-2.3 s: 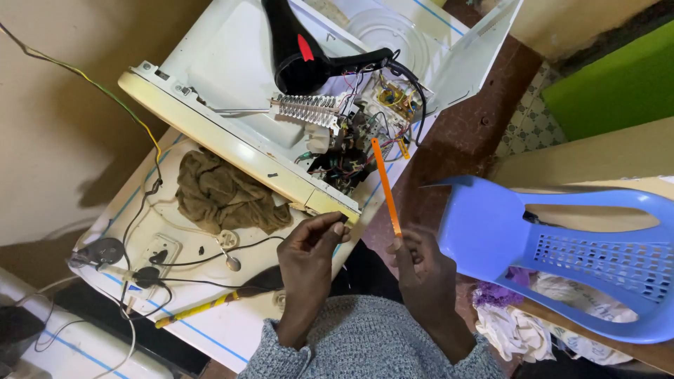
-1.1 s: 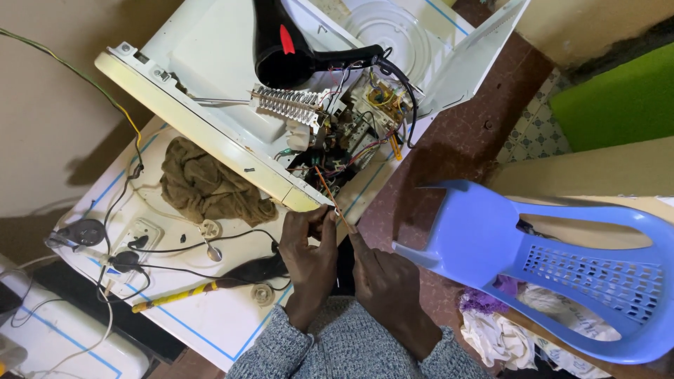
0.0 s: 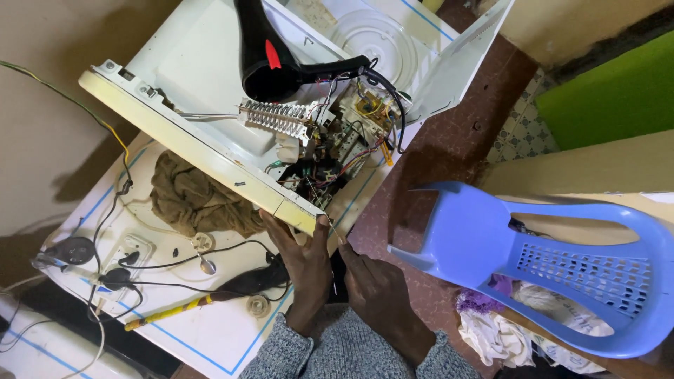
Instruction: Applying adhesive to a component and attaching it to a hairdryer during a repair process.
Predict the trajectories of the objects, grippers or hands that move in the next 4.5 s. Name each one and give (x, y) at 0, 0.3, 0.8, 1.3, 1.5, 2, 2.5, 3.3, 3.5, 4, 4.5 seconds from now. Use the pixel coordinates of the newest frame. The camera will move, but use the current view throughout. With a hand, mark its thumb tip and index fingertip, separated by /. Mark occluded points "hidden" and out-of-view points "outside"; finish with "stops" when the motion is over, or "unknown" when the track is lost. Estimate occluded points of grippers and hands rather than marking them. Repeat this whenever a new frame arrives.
orange hacksaw blade: (334, 230) (334, 228) (319, 202) (321, 204) (318, 196) (311, 193) (352, 200) (348, 228) (355, 230) (359, 204) (352, 251)
small black plastic piece: hidden hidden hidden hidden hidden hidden (310, 233) (331, 263) (338, 270) (340, 268) (342, 280)
left hand: (324, 221)/(260, 212) (322, 218)/(261, 211) (322, 219)/(259, 211) (317, 218)/(257, 212) (319, 216)/(259, 211) (318, 220)/(260, 213) (312, 235)/(283, 227) (331, 270)/(326, 264) (335, 275)/(332, 267) (337, 277)/(330, 273) (331, 284)/(336, 278)
right hand: (351, 267)/(342, 241) (348, 260)/(340, 236) (350, 261)/(339, 234) (344, 269)/(338, 242) (340, 260)/(335, 234) (350, 251)/(335, 226) (350, 244)/(353, 239) (340, 264)/(338, 272) (345, 269)/(345, 276) (343, 265)/(346, 265) (342, 277)/(338, 282)

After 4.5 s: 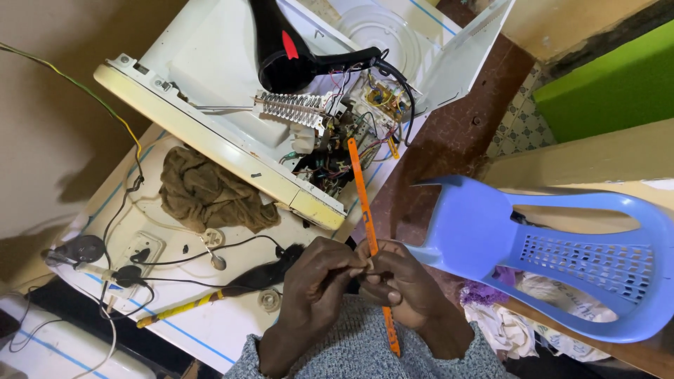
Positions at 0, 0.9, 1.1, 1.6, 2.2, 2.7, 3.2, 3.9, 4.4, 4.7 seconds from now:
orange hacksaw blade: (372, 237) (363, 198) (360, 197) (347, 212) (347, 211) (346, 214) (342, 208) (343, 196) (338, 198) (343, 205)
small black plastic piece: (365, 264) (334, 205) hidden hidden hidden hidden hidden hidden hidden hidden
left hand: (357, 267)/(362, 261) (332, 204)/(331, 201) (336, 210)/(334, 201) (345, 212)/(341, 207) (344, 213)/(341, 208) (342, 221)/(339, 211) (340, 219)/(344, 212) (347, 219)/(342, 208) stops
right hand: (362, 263)/(360, 267) (384, 233)/(368, 235) (379, 244)/(377, 217) (363, 247)/(358, 220) (367, 246)/(358, 220) (366, 248)/(355, 219) (364, 248)/(358, 220) (364, 246)/(363, 220) (362, 246)/(359, 220) (362, 242)/(357, 216)

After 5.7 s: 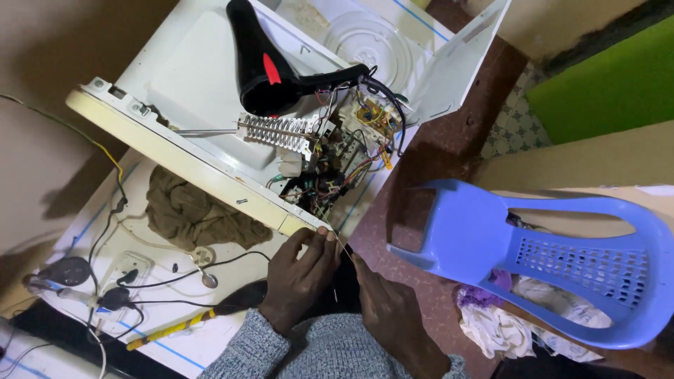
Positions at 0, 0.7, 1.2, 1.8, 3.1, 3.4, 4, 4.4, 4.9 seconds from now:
orange hacksaw blade: (340, 240) (323, 218) (356, 224) (417, 238) (449, 276) (395, 244) (336, 281) (320, 289) (325, 307)
small black plastic piece: hidden hidden hidden (345, 289) (348, 332) (322, 309) (328, 295) (332, 292) (338, 289)
left hand: (341, 244)/(332, 236) (338, 247)/(329, 238) (341, 250)/(333, 244) (345, 294)/(346, 280) (351, 349)/(347, 333) (332, 326)/(318, 291) (327, 288)/(330, 282) (332, 295)/(337, 274) (346, 303)/(338, 284)
right hand: (364, 281)/(355, 256) (361, 266)/(348, 242) (375, 271)/(372, 247) (365, 293)/(395, 304) (354, 328)/(385, 348) (341, 311)/(352, 302) (378, 300)/(364, 298) (361, 295)/(354, 306) (361, 303)/(357, 317)

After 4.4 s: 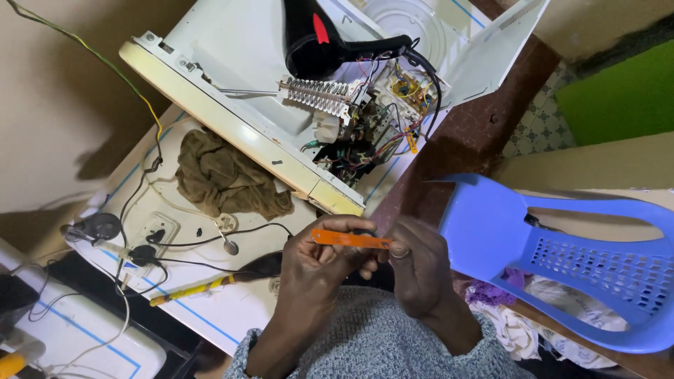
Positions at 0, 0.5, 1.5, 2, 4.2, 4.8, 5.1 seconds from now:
orange hacksaw blade: (353, 240) (357, 257) (455, 196) (457, 165) (545, 51) (362, 173) (363, 184)
small black plastic piece: (366, 243) (370, 242) (373, 254) (394, 249) hidden (342, 197) (354, 200)
left hand: (366, 243)/(371, 227) (378, 256)/(370, 238) (372, 258)/(363, 246) (391, 250)/(386, 242) outside (339, 199)/(342, 192) (354, 200)/(348, 195)
right hand: (396, 244)/(383, 261) (396, 250)/(385, 272) (381, 244)/(383, 250) (398, 237)/(396, 249) outside (389, 201)/(374, 211) (395, 214)/(384, 198)

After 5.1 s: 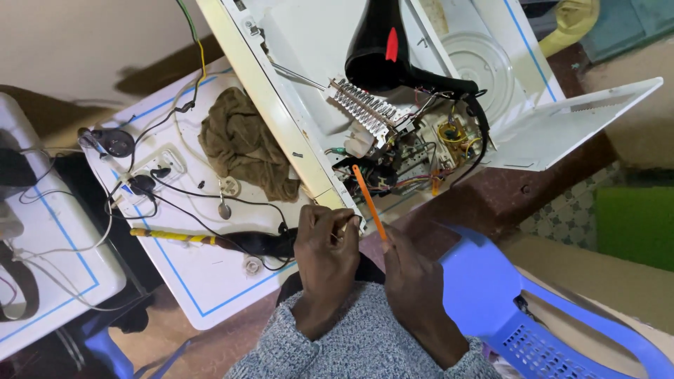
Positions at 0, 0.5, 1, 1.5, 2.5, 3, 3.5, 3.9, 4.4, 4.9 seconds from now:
orange hacksaw blade: (371, 205) (369, 224) (367, 226) (369, 224) (367, 224) (373, 227) (381, 215) (399, 191) (389, 202) (338, 221)
small black plastic piece: (355, 219) (354, 220) (354, 219) (354, 218) (353, 217) (357, 216) (354, 214) (357, 222) (333, 259) hidden
left hand: (355, 218)/(351, 211) (357, 218)/(347, 217) (358, 219)/(348, 216) (359, 221)/(348, 214) (361, 220)/(333, 208) (366, 222)/(332, 203) (359, 219)/(345, 204) (355, 228)/(351, 212) (327, 264)/(322, 268) (295, 277)/(299, 278)
right hand: (389, 248)/(385, 227) (379, 254)/(376, 238) (376, 253)/(372, 235) (375, 249)/(372, 234) (376, 248)/(369, 234) (383, 257)/(375, 236) (387, 254)/(380, 242) (368, 231)/(368, 232) (344, 251)/(347, 254) (314, 269)/(316, 276)

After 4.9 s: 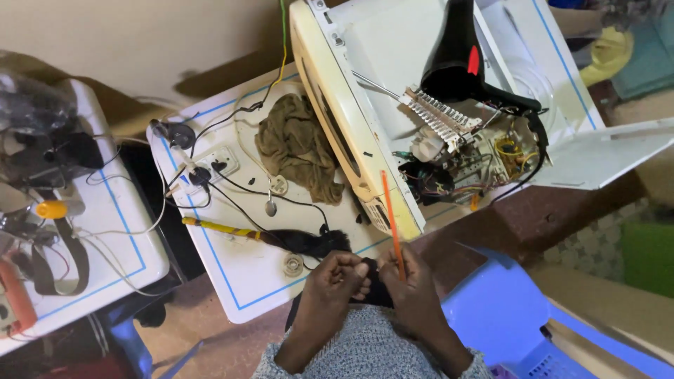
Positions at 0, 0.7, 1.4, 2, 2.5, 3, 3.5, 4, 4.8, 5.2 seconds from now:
orange hacksaw blade: (393, 224) (351, 201) stops
small glue tube with white nozzle: hidden hidden (235, 236) (328, 221) (326, 218) (323, 214) (360, 190) (386, 182) (539, 232) (541, 228)
left hand: (365, 268)/(366, 270) (233, 243)/(240, 233) (230, 231)/(234, 224) (330, 220)/(335, 217) (360, 218)/(363, 216) (354, 202)/(344, 196) (379, 169)/(386, 154) (407, 191)/(405, 165) (522, 241)/(552, 209) (524, 233)/(558, 214)
right hand: (382, 263)/(383, 270) (336, 225)/(349, 202) (262, 258)/(260, 251) (330, 303)/(326, 300) (426, 315)/(418, 312) (499, 305)/(487, 302) (476, 270)/(466, 264) (525, 243)/(518, 235) (612, 237)/(631, 231) (602, 241)/(628, 231)

